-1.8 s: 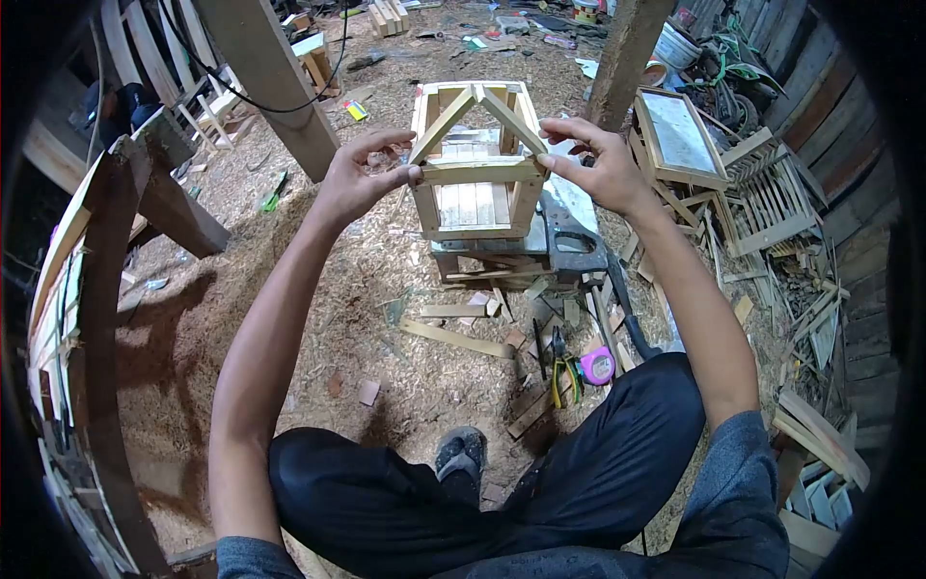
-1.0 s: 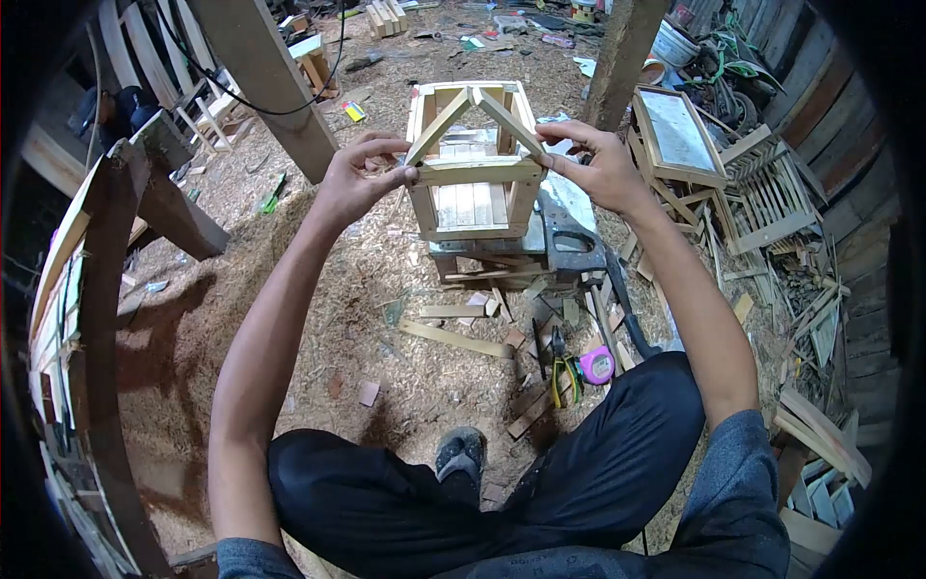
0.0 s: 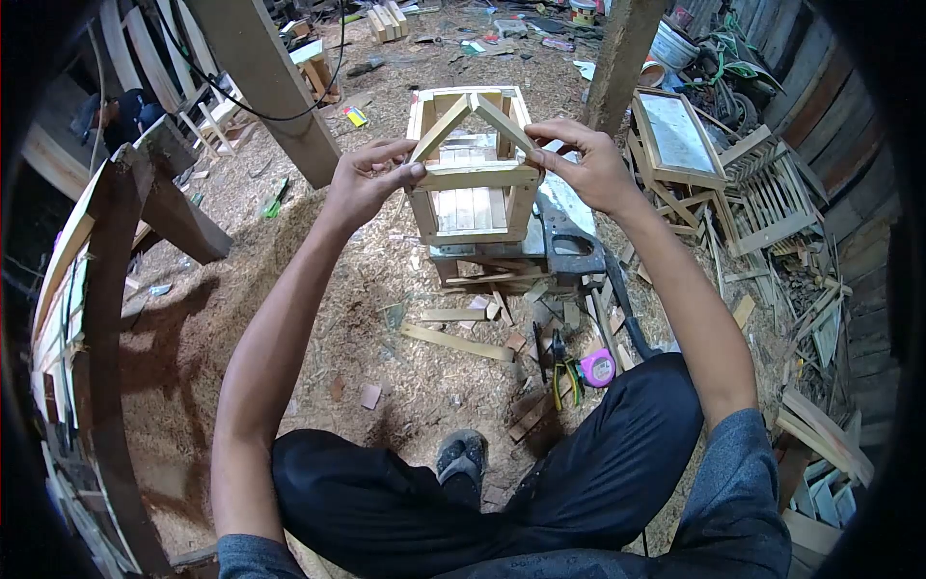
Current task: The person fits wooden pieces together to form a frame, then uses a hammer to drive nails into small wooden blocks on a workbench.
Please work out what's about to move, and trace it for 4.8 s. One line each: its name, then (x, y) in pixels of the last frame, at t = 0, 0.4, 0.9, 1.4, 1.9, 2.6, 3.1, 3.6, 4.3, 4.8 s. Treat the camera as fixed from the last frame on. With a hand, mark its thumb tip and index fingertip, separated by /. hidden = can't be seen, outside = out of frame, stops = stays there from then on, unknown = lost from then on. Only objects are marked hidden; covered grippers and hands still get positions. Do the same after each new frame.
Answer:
short wooden strip: (440, 129) (439, 129) (393, 85) (417, 96) (426, 104) (426, 109) (423, 109) (435, 120) (440, 129) (447, 134)
short wooden strip: (505, 126) (504, 126) (561, 79) (556, 112) (555, 106) (555, 116) (545, 125) (515, 113) (494, 122) (499, 118)
left hand: (421, 168)/(417, 145) (421, 169)/(418, 145) (393, 131)/(400, 117) (415, 142)/(420, 126) (419, 154)/(422, 138) (423, 157)/(424, 138) (419, 155)/(420, 141) (424, 164)/(420, 147) (427, 170)/(423, 148) (420, 173)/(419, 152)
right hand: (534, 158)/(528, 131) (532, 157)/(526, 130) (575, 98)/(555, 85) (579, 101)/(565, 91) (559, 112)/(552, 110) (572, 96)/(563, 113) (564, 102)/(549, 125) (509, 141)/(523, 105) (490, 149)/(500, 123) (516, 156)/(514, 126)

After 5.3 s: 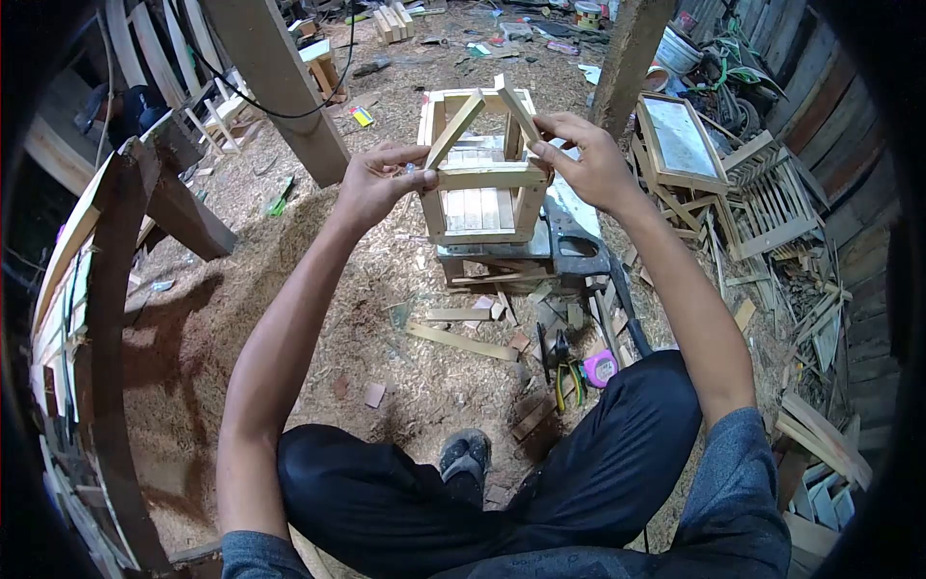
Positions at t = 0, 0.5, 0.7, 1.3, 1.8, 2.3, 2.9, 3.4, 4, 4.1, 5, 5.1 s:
left hand: (437, 175)/(432, 152) (434, 177)/(430, 153) (431, 179)/(427, 153) (422, 156)/(419, 134) (426, 175)/(422, 151) stops

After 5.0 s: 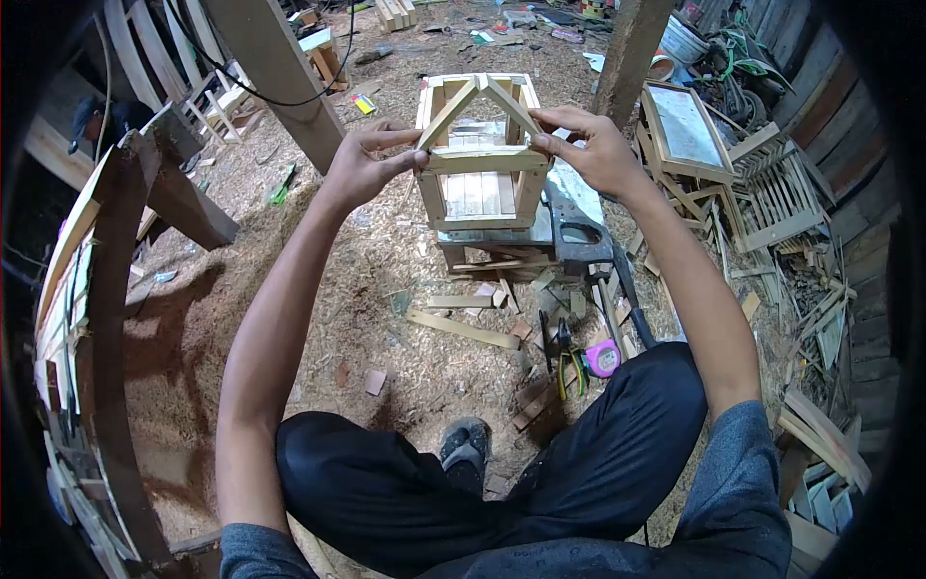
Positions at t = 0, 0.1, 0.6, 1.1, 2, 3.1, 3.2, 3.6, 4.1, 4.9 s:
right hand: (540, 142)/(532, 114) (540, 142)/(532, 113) (539, 142)/(532, 112) (536, 145)/(529, 115) (536, 146)/(531, 119) (538, 146)/(532, 126) (538, 147)/(532, 127) (540, 148)/(532, 130) (562, 149)/(539, 127) (545, 153)/(532, 125)

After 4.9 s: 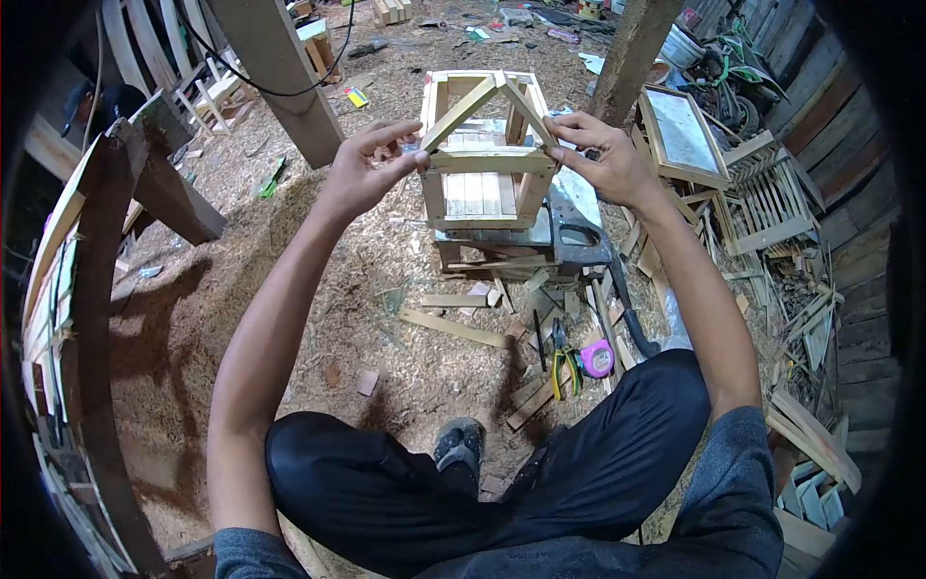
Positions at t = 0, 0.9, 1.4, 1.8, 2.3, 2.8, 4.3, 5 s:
short wooden strip: (528, 111) (526, 109) (527, 112) (525, 112) (527, 113) (527, 114) (526, 114) (500, 140)

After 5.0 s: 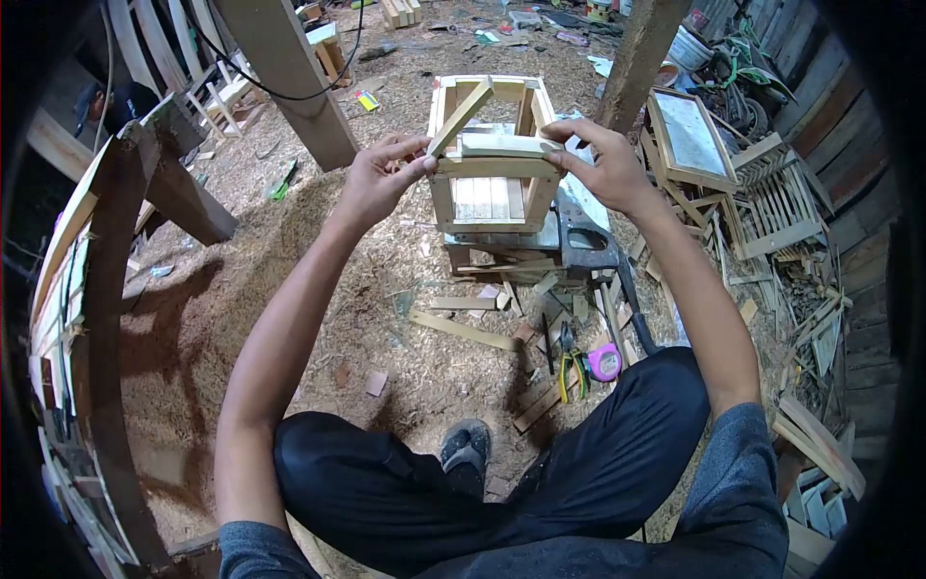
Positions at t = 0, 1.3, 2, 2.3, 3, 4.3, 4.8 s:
short wooden strip: (459, 119) (462, 119) (461, 120) (468, 108) (633, 187) (675, 366) (654, 329)
short wooden strip: (506, 145) (527, 116) (529, 117) (533, 108) (658, 172) (682, 368) (658, 333)
hand saw with dark handle: (582, 232) (582, 232) (582, 232) (582, 232) (582, 232) (670, 334) (676, 332)
left hand: (431, 159)/(433, 141) (434, 162)/(431, 142) (437, 162)/(432, 142) (440, 155)/(435, 139) (613, 243)/(607, 231) (645, 378)/(650, 371) (653, 334)/(656, 334)
right hand: (555, 153)/(548, 129) (553, 152)/(547, 123) (554, 153)/(548, 124) (553, 148)/(552, 117) (637, 211)/(637, 189) (669, 389)/(678, 384) (647, 355)/(650, 344)

